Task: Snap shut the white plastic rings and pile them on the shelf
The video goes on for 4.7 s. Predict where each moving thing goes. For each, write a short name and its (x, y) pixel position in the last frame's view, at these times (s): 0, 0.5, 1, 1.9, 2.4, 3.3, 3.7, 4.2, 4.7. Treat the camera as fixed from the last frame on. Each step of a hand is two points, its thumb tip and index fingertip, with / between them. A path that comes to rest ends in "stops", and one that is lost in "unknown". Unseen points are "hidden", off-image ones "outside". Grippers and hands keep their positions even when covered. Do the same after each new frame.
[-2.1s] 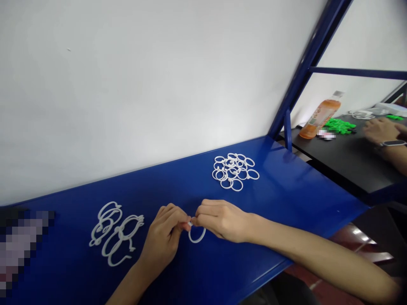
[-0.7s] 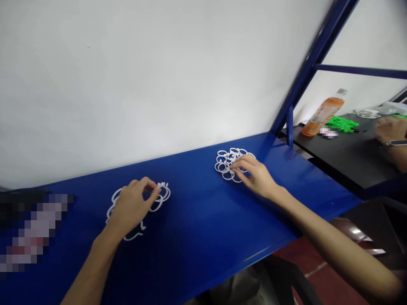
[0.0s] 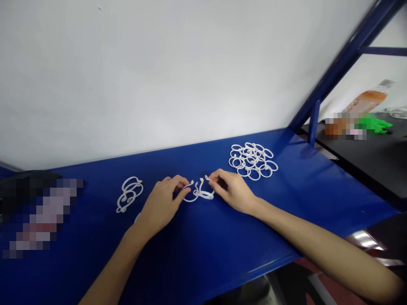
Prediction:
white plastic snap ring: (205, 191) (206, 195) (210, 188) (213, 209) (251, 153) hidden hidden hidden hidden
white plastic snap ring: (190, 193) (201, 200) (191, 197) (188, 193) (186, 191) (179, 185) (198, 191) (200, 196) (207, 208)
left hand: (188, 187)/(188, 187) (200, 197)/(205, 195) (192, 189)/(194, 189) (200, 194)/(200, 203) (186, 187)/(188, 182) (174, 177)/(173, 178) (189, 183)/(187, 188) (197, 188)/(190, 189) (202, 203)/(196, 201)
right hand: (211, 182)/(210, 183) (209, 188)/(207, 188) (212, 186)/(204, 189) (209, 203)/(206, 208) (252, 151)/(242, 148) (276, 153)/(269, 146) (243, 156)/(237, 153) (206, 194)/(197, 192) (209, 200)/(200, 201)

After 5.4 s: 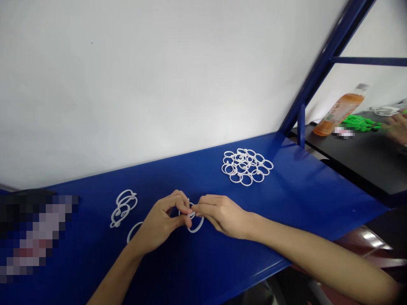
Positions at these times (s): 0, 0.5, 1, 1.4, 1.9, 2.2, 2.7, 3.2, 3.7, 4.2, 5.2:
white plastic snap ring: (195, 222) (196, 223) (198, 222) (198, 224) (243, 158) (242, 157) hidden hidden hidden hidden hidden
white plastic snap ring: (185, 212) (185, 212) (185, 212) (185, 212) (185, 212) (185, 212) (191, 206) (196, 215) (198, 218) (198, 211) (250, 155)
left hand: (195, 217)/(184, 219) (193, 210)/(186, 215) (194, 208)/(192, 213) (197, 208)/(192, 200) (188, 202)/(188, 196) (187, 200)/(188, 195) (189, 198)/(186, 199) (196, 204)/(191, 198) (194, 206)/(192, 200) (196, 203)/(194, 205) (138, 196)/(142, 194)
right hand: (199, 214)/(190, 215) (200, 214)/(192, 216) (202, 211)/(197, 214) (202, 214)/(196, 216) (241, 152)/(240, 148) (242, 153)/(242, 153) (213, 174)/(214, 172) (200, 207)/(193, 210) (202, 211)/(196, 211) (199, 210)/(197, 206) (248, 151)/(245, 154)

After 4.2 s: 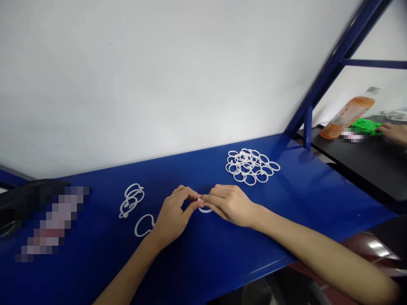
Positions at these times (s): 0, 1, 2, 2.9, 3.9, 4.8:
white plastic snap ring: (205, 206) (256, 155) hidden hidden hidden hidden
white plastic snap ring: (128, 206) hidden (178, 195) (215, 187) (207, 197) (209, 209)
white plastic snap ring: (135, 197) hidden (181, 191) hidden hidden (183, 187)
white plastic snap ring: (133, 191) hidden (187, 186) (190, 188) stops
left hand: (202, 199)/(200, 201) (146, 190)/(149, 188) (183, 192)/(185, 187) (189, 193)/(194, 187) (199, 194)/(202, 190) (202, 203)/(204, 205)
right hand: (205, 205)/(202, 202) (253, 152)/(250, 154) (224, 170)/(219, 169) (216, 182)/(208, 179) (211, 193)/(203, 190) (205, 202)/(203, 203)

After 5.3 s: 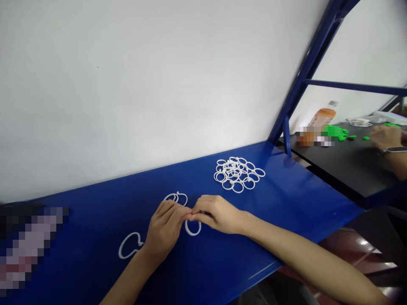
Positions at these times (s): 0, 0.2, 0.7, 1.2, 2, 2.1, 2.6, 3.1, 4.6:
white plastic snap ring: (130, 246) (130, 246) (130, 245) (172, 211) (185, 205) (187, 205) (188, 224) (218, 172) hidden
white plastic snap ring: (193, 225) (194, 214) (234, 162) hidden hidden hidden hidden hidden hidden
white plastic snap ring: (171, 200) (171, 200) (171, 200) (171, 200) (171, 200) (171, 200) (171, 200) (171, 199) (161, 212)
white plastic snap ring: (181, 200) (181, 200) (181, 200) (181, 200) (181, 200) (181, 200) (181, 200) (180, 201) (170, 214)
left hand: (188, 213)/(192, 215) (183, 207)/(187, 203) (138, 246)/(141, 228) (176, 210)/(183, 202) (183, 205)/(182, 203) (183, 205)/(182, 207) (182, 211)/(182, 214) (184, 208)/(185, 200) (172, 202)/(168, 193)
right hand: (191, 220)/(191, 221) (194, 206)/(193, 204) (232, 157)/(234, 159) (202, 182)/(199, 181) (193, 208)/(190, 209) (196, 203)/(189, 202) (193, 219)/(185, 220) (218, 168)/(213, 167) (251, 165)/(249, 164)

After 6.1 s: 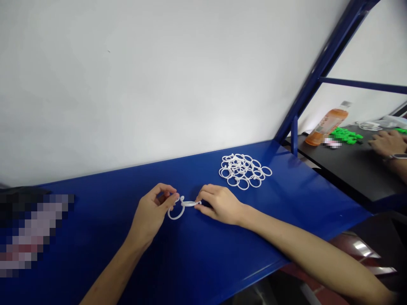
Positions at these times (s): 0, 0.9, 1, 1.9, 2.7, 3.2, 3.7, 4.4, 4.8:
white plastic snap ring: (189, 203) (202, 211) (202, 212) (201, 214) (251, 160) hidden hidden hidden hidden
white plastic snap ring: (176, 209) (194, 197) (194, 197) (194, 197) (195, 206) (192, 206) (196, 204) (198, 210) (235, 164)
left hand: (180, 193)/(174, 193) (196, 202)/(198, 197) (195, 202)/(199, 200) (194, 203)/(191, 199) (199, 207)/(202, 202) (198, 205)/(200, 202) (194, 198)/(193, 197) (193, 201)/(189, 209) (195, 205)/(195, 197)
right hand: (195, 207)/(197, 205) (195, 204)/(197, 214) (194, 206)/(196, 217) (200, 209)/(194, 209) (248, 159)/(243, 159) (250, 155)/(250, 152) (204, 201)/(200, 188) (200, 205)/(199, 206) (232, 163)/(227, 163)

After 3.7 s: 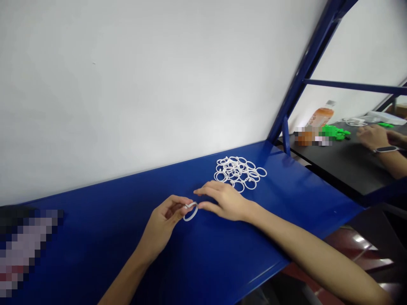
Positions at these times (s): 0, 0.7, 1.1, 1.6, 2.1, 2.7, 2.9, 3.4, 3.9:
white plastic snap ring: (190, 212) (192, 218) (228, 167) (241, 162) hidden hidden hidden hidden hidden
left hand: (188, 205)/(188, 204) (187, 209)/(184, 217) (190, 212)/(190, 203) (190, 214)/(190, 204) stops
right hand: (198, 208)/(194, 194) (194, 212)/(194, 213) (226, 166)/(221, 167) (239, 159)/(237, 161) (226, 166)/(229, 158) (230, 170)/(226, 160) (230, 171)/(227, 162) (228, 177)/(226, 163) (229, 177)/(225, 168)

